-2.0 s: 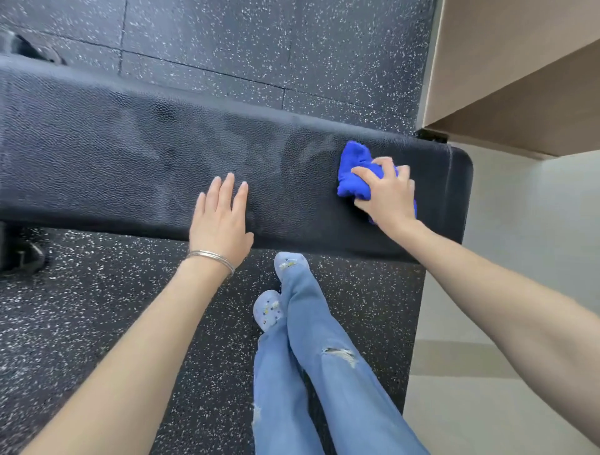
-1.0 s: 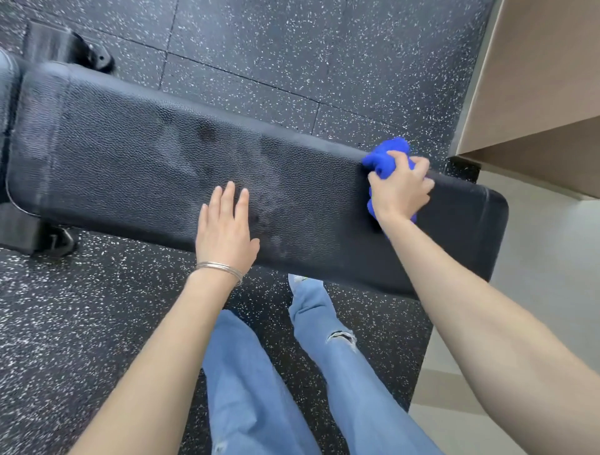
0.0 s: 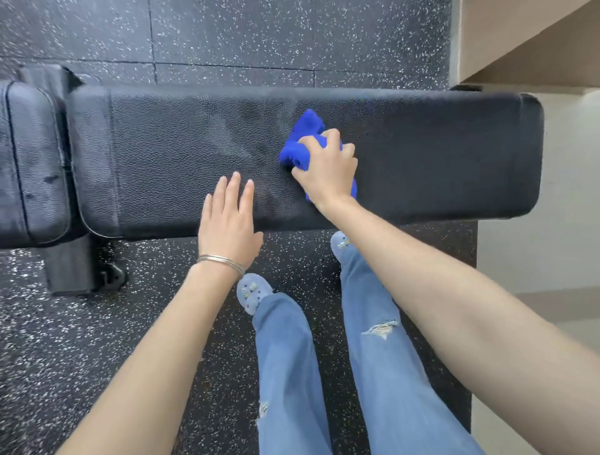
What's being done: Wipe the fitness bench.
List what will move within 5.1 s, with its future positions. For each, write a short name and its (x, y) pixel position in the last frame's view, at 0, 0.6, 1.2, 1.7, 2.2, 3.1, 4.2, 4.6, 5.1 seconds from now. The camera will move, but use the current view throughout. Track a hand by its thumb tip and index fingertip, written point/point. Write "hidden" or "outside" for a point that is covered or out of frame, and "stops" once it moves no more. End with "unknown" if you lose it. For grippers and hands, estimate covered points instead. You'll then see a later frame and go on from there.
blue towel: (309, 150) (420, 191) (359, 181) (218, 128) (317, 105) (200, 97) (82, 165) (184, 225) (299, 187)
left hand: (258, 226)/(245, 174) (274, 241)/(264, 190) (229, 237)/(217, 191) (179, 247)/(159, 195) (176, 216)/(141, 166) (122, 212)/(73, 167) (49, 253)/(3, 201) (90, 252)/(50, 200) (172, 250)/(142, 199)
right hand: (298, 167)/(307, 147) (418, 192)/(426, 180) (357, 208)/(359, 182) (207, 151)/(211, 123) (307, 100)/(320, 85) (187, 105)/(191, 80) (78, 191)/(77, 165) (194, 236)/(184, 234) (288, 195)/(298, 185)

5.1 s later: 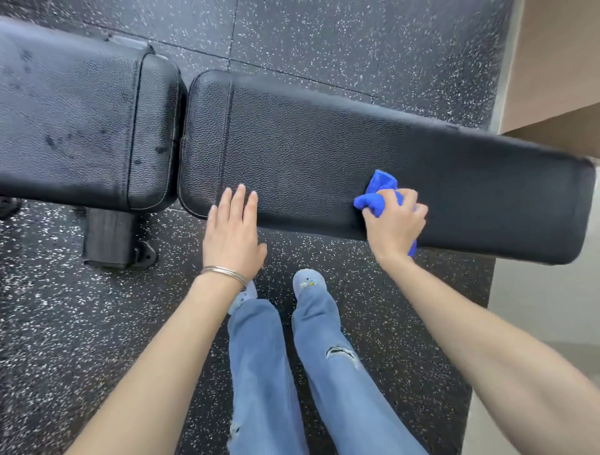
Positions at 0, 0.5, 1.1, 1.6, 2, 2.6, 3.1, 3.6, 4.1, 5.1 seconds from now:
blue towel: (382, 202) (409, 156) (298, 146) (137, 108) (133, 107) (92, 190) (73, 51) (32, 86) outside (41, 175)
left hand: (265, 238)/(250, 185) (278, 230)/(263, 177) (184, 231)/(151, 176) (75, 206)/(42, 146) (40, 194)/(4, 130) (29, 201)/outside (18, 192)/outside outside outside outside
right hand: (372, 207)/(381, 199) (406, 147)/(417, 143) (292, 143)/(299, 128) (117, 127)/(129, 101) (132, 127)/(134, 108) (95, 214)/(88, 197) (50, 50)/(73, 34) (27, 103)/(26, 84) outside (51, 196)/(54, 190)

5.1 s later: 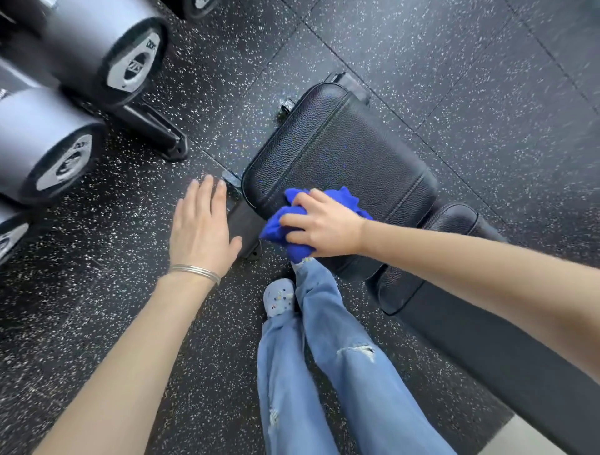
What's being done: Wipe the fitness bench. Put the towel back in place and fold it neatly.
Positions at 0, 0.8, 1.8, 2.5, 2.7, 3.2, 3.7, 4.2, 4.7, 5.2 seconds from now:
blue towel: (305, 221) (348, 245) (415, 326) hidden hidden hidden hidden hidden hidden hidden
left hand: (236, 234)/(216, 178) (268, 263)/(263, 205) (328, 335)/(344, 269) unknown
right hand: (305, 245)/(305, 236) (339, 261)/(348, 247) (419, 334)/(417, 304) unknown

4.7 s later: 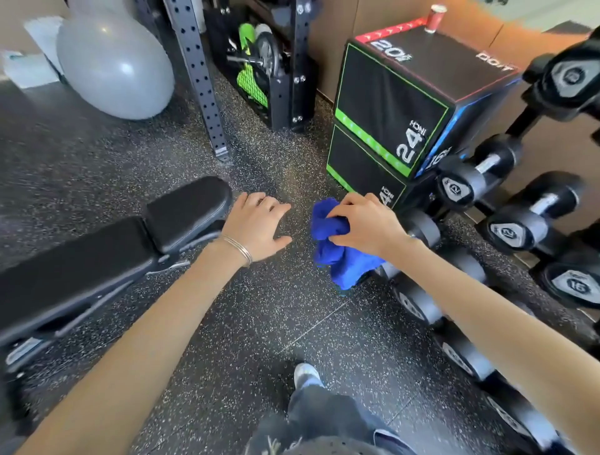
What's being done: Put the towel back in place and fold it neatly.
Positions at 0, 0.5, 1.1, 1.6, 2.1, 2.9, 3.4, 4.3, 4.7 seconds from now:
blue towel: (341, 244) (327, 162) (365, 113) (414, 73) (421, 49) (430, 59) (428, 73) (438, 41) (451, 18)
left hand: (293, 234)/(289, 199) (292, 155)/(296, 130) (337, 99)/(346, 84) (385, 67)/(392, 55) (401, 41)/(412, 32) (418, 41)/(425, 34) (427, 48)/(436, 46) (450, 24)/(454, 20) outside
right hand: (332, 237)/(326, 218) (320, 153)/(318, 140) (363, 103)/(363, 93) (414, 70)/(411, 61) (422, 46)/(421, 40) (443, 45)/(446, 42) (451, 60)/(454, 61) (451, 39)/(452, 35) (468, 17)/(474, 15)

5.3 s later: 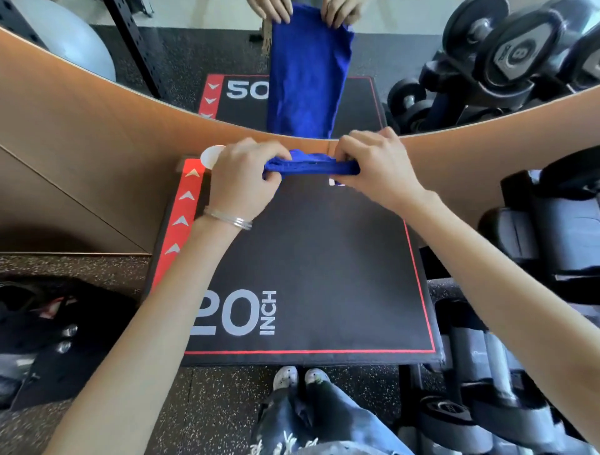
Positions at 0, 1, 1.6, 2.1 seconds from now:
blue towel: (310, 164) (311, 272) (306, 261) (328, 219)
left hand: (266, 169)/(283, 158) (280, 269)/(288, 262) (299, 289)/(291, 254) (321, 235)/(318, 206)
right hand: (338, 178)/(348, 163) (335, 267)/(326, 258) (322, 278)/(319, 254) (346, 232)/(341, 211)

